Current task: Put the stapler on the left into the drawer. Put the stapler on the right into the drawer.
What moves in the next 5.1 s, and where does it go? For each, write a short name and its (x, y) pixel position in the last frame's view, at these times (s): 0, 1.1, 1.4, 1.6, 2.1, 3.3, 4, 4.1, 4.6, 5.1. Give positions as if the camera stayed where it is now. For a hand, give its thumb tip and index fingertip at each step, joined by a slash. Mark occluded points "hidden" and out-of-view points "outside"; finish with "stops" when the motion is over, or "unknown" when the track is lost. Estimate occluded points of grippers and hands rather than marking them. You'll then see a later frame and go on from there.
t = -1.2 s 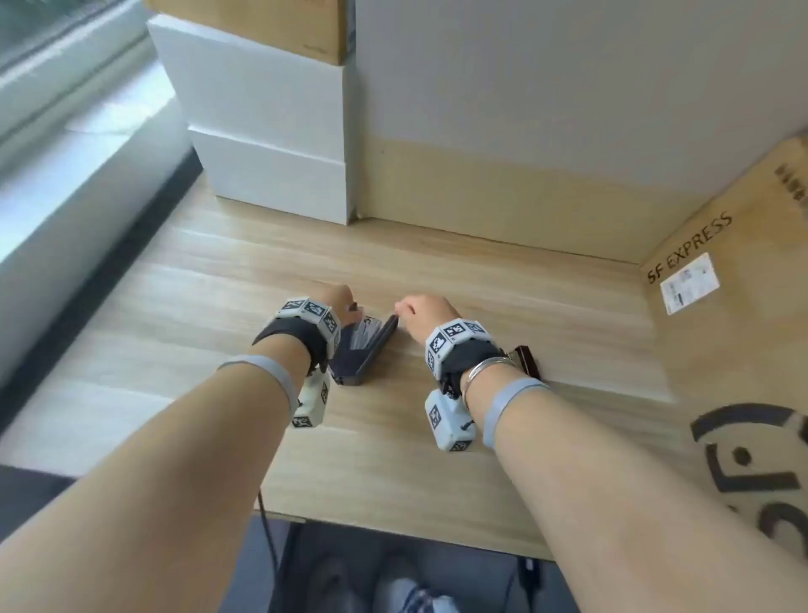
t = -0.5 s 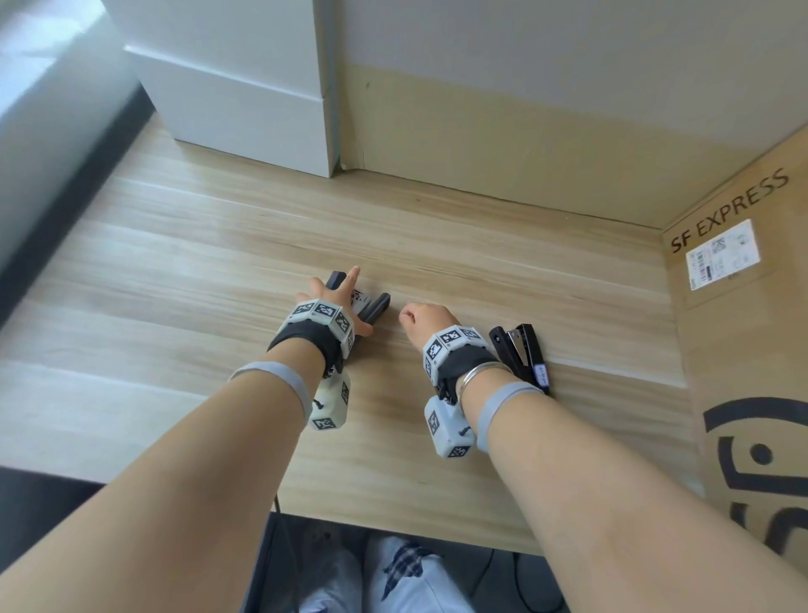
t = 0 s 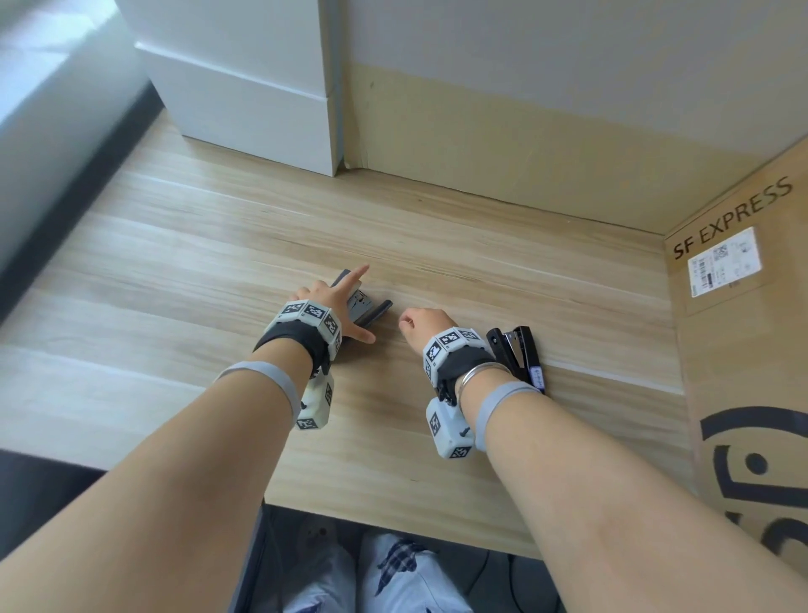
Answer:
dark grey stapler: (361, 307) (183, 392) (48, 495) (15, 550) (89, 554) (113, 536) hidden hidden hidden hidden
small black stapler: (519, 359) (519, 359) (519, 359) (519, 359) (519, 359) (519, 359) (519, 359) (519, 359) (509, 345) (432, 344)
left hand: (375, 341)/(367, 268) (185, 396)/(158, 374) (57, 503)/(8, 500) (19, 563)/outside (81, 573)/(62, 564) (102, 536)/(91, 525) (210, 413)/(216, 402) (242, 398)/(250, 389) (330, 352)/(337, 350) (297, 364)/(308, 361)
right hand: (407, 317)/(399, 323) (316, 378)/(313, 379) (246, 406)/(246, 393) (209, 421)/(206, 399) (173, 432)/(165, 392) (163, 435)/(162, 392) (367, 371)/(360, 364) (415, 365)/(409, 355) (498, 360)/(531, 337) (411, 359)/(458, 328)

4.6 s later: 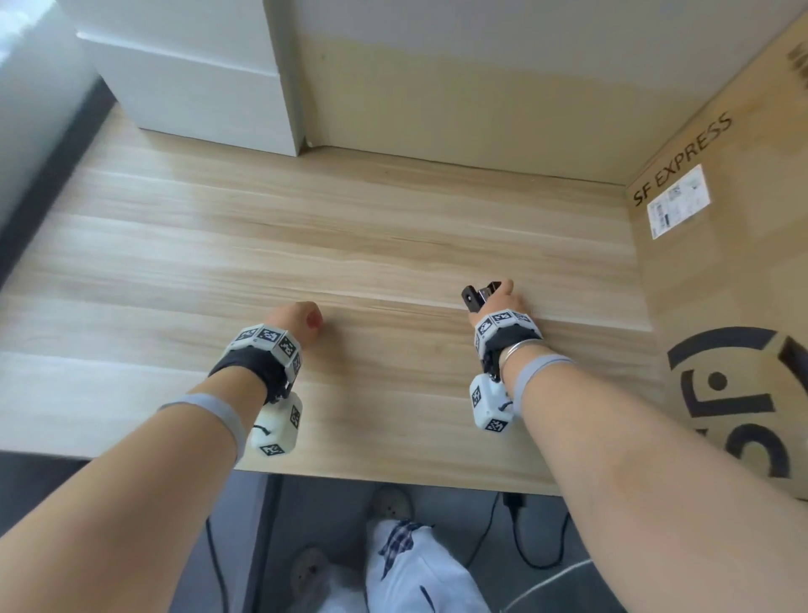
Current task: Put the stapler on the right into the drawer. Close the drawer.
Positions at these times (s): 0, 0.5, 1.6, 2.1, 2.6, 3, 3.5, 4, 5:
small black stapler: (484, 301) (407, 305) (123, 580) (160, 573) (140, 585) outside outside outside hidden
grey drawer with wooden front: (221, 543) (221, 543) (221, 543) (221, 543) (221, 543) (221, 543) (193, 534) (192, 518) (209, 449)
left hand: (310, 325)/(317, 323) (279, 339)/(290, 336) (66, 570)/(88, 562) (98, 575)/(119, 567) (94, 591)/(114, 581) outside outside outside (153, 462)/(145, 513)
right hand: (474, 317)/(504, 292) (389, 322)/(432, 289) (159, 561)/(162, 524) (194, 536)/(214, 509) (196, 519)/(215, 502) (164, 492)/(173, 488) (180, 438)/(191, 432) (204, 419)/(214, 413) (241, 396)/(251, 393)

